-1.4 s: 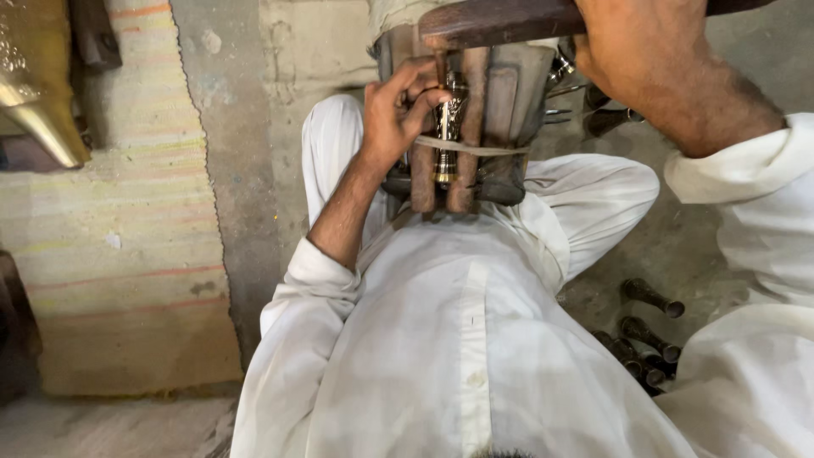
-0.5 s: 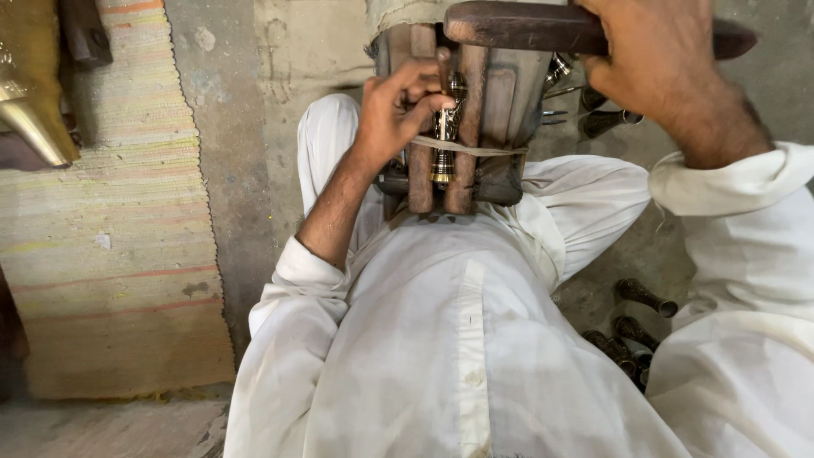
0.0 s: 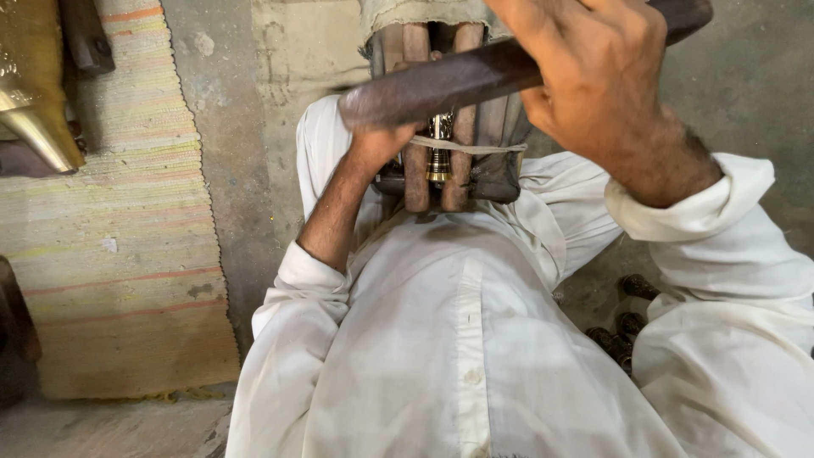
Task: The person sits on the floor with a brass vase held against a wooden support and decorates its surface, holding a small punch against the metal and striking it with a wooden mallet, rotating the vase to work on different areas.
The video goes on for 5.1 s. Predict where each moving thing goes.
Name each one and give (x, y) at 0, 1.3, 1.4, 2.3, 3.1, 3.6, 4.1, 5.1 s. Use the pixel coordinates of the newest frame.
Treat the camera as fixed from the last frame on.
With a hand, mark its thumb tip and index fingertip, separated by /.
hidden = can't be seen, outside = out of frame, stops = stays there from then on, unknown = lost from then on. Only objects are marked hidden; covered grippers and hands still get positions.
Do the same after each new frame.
dark wooden mallet stick: (528, 61) (597, 32) (599, 32) (611, 9) (621, 30) (594, 60) (592, 46) (603, 51)
left hand: (440, 96)/(438, 72) (446, 96)/(449, 61) (446, 96)/(449, 62) (450, 99)/(454, 63) (455, 110)/(457, 73) (451, 105)/(454, 73) (452, 108)/(455, 72) (443, 107)/(451, 75)
right hand: (544, 55)/outside (594, 53)/(592, 15) (594, 52)/(589, 11) (606, 50)/(602, 5) (594, 64)/(611, 34) (602, 71)/(597, 48) (597, 67)/(598, 37) (608, 76)/(603, 53)

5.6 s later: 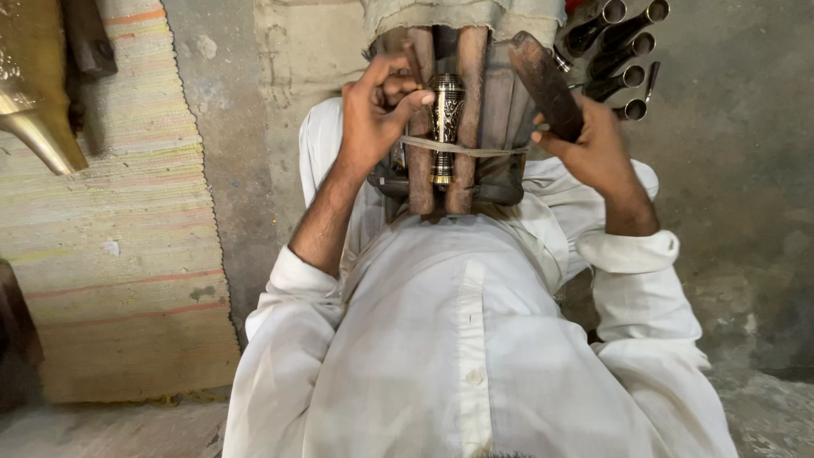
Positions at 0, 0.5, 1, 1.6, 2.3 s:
dark wooden mallet stick: (555, 99) (543, 99) (448, 69) (452, 64) (496, 63)
small metal punch: (416, 69) (458, 45) (367, 70) (397, 74) (401, 81)
left hand: (426, 89)/(414, 62) (459, 74)/(452, 37) (391, 92)/(377, 68) (413, 102)/(397, 74) (421, 108)/(406, 72)
right hand: (534, 139)/(542, 117) (523, 137)/(532, 122) (421, 93)/(453, 70) (425, 94)/(448, 80) (470, 100)/(484, 74)

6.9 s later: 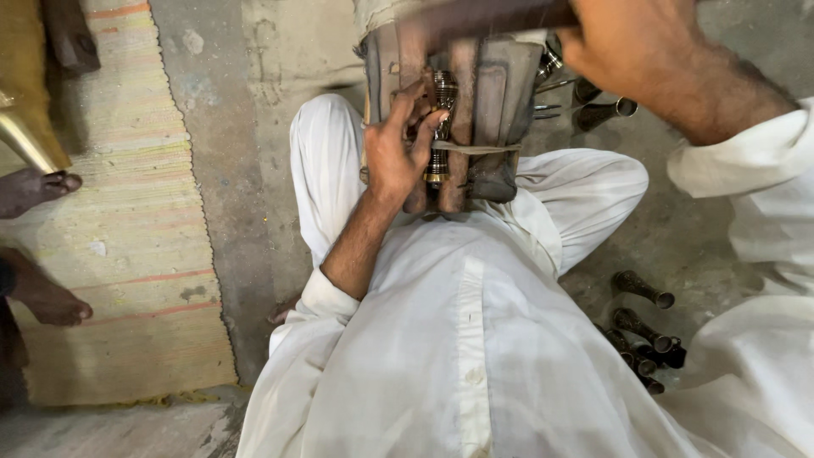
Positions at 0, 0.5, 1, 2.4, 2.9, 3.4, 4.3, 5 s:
dark wooden mallet stick: (553, 9) (576, 11) (570, 27) (564, 29) (581, 25) (536, 69) (540, 127) (571, 50)
small metal punch: (429, 89) (432, 90) (440, 93) (436, 93) (441, 92) (412, 90) (426, 97) (449, 96)
left hand: (439, 115)/(421, 82) (441, 116)/(425, 81) (442, 117)/(427, 82) (443, 115)/(426, 84) (444, 116)/(427, 90) (427, 117)/(408, 89) (431, 121)/(421, 91) (449, 123)/(441, 85)
right hand: (564, 27)/(575, 9) (565, 31)/(581, 16) (585, 45)/(586, 21) (592, 34)/(594, 19) (592, 42)/(598, 19) (541, 105)/(546, 72) (520, 158)/(528, 142) (582, 66)/(578, 42)

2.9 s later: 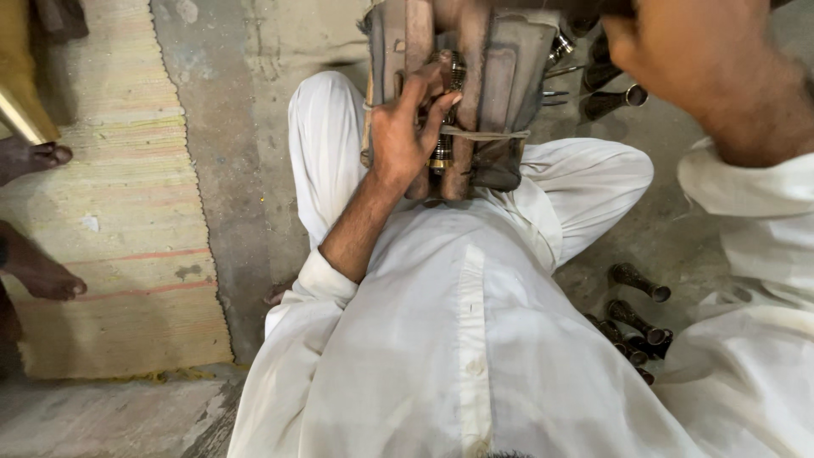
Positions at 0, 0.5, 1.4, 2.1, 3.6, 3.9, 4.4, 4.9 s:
dark wooden mallet stick: (598, 6) (547, 52) (548, 114) (585, 33) (605, 33) (618, 33) (626, 27) (625, 33)
small metal punch: (448, 73) (417, 69) (432, 78) (455, 77) (462, 83) stops
left hand: (449, 99)/(433, 70) (432, 99)/(414, 68) (435, 103)/(426, 71) (454, 105)/(448, 65) (455, 109)/(455, 69) (450, 110)/(453, 70) stops
right hand: (608, 25)/(616, 0) (550, 91)/(557, 55) (525, 145)/(534, 129) (595, 50)/(593, 24) (598, 48)/(604, 26) (613, 49)/(606, 14) (611, 40)/(610, 12) (602, 54)/(596, 15)

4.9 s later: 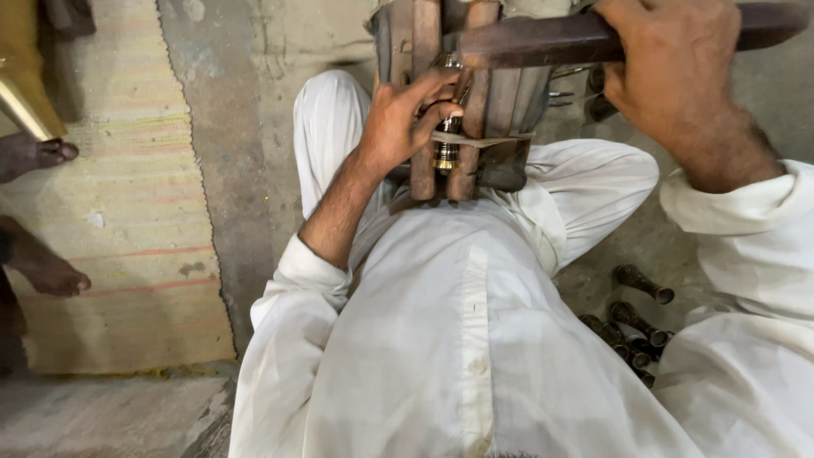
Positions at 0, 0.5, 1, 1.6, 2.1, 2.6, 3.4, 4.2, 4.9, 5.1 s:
dark wooden mallet stick: (632, 34) (640, 50) (589, 39) (602, 23) (597, 18) (607, 20) (494, 32) (548, 44) (600, 18) (596, 18)
small metal punch: (462, 85) (454, 81) (457, 85) (455, 83) (454, 80) (456, 81) (388, 71) (453, 71) stops
left hand: (458, 110)/(455, 73) (451, 99)/(451, 67) (459, 106)/(446, 73) (454, 104)/(442, 73) (456, 104)/(442, 73) (457, 105)/(445, 72) (409, 95)/(391, 70) (454, 99)/(447, 59) (446, 98)/(441, 57) (448, 101)/(439, 63)
right hand: (609, 55)/(603, 15) (620, 69)/(611, 37) (590, 53)/(594, 32) (605, 42)/(607, 18) (604, 40)/(601, 19) (596, 42)/(607, 17) (466, 65)/(489, 35) (536, 71)/(553, 51) (585, 43)/(592, 15) (579, 38)/(590, 11)

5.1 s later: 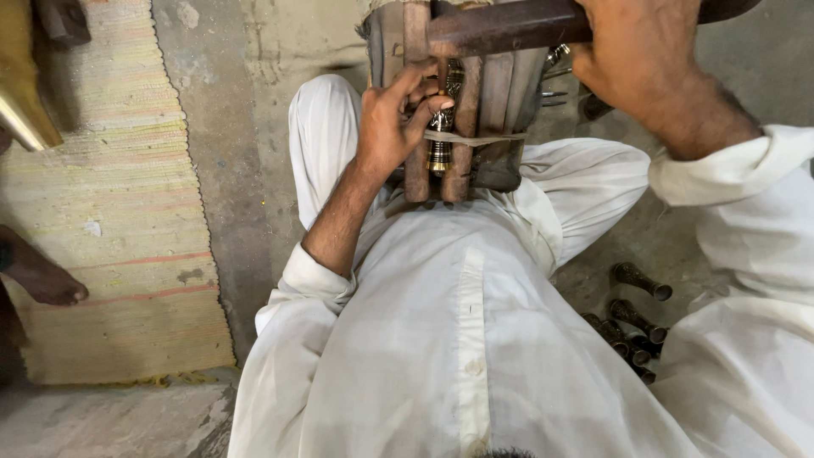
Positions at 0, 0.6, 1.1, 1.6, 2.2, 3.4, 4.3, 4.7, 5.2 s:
dark wooden mallet stick: (588, 18) (599, 9) (604, 15) (593, 38) (598, 27) (614, 46) (626, 68) (598, 64) (634, 58)
small metal punch: (443, 76) (449, 74) (450, 78) (463, 83) (459, 79) (464, 82) (479, 81) (482, 77) (479, 83)
left hand: (444, 104)/(433, 66) (447, 102)/(441, 62) (449, 104)/(442, 67) (460, 111)/(458, 72) (457, 109)/(454, 69) (456, 113)/(455, 74) (469, 109)/(472, 71) stops
right hand: (571, 38)/(582, 12) (574, 32)/(593, 11) (603, 40)/(603, 12) (586, 59)/(596, 34) (587, 56)/(594, 28) (611, 65)/(613, 44) (572, 87)/(587, 78) (585, 89)/(595, 71) (591, 89)/(610, 69)

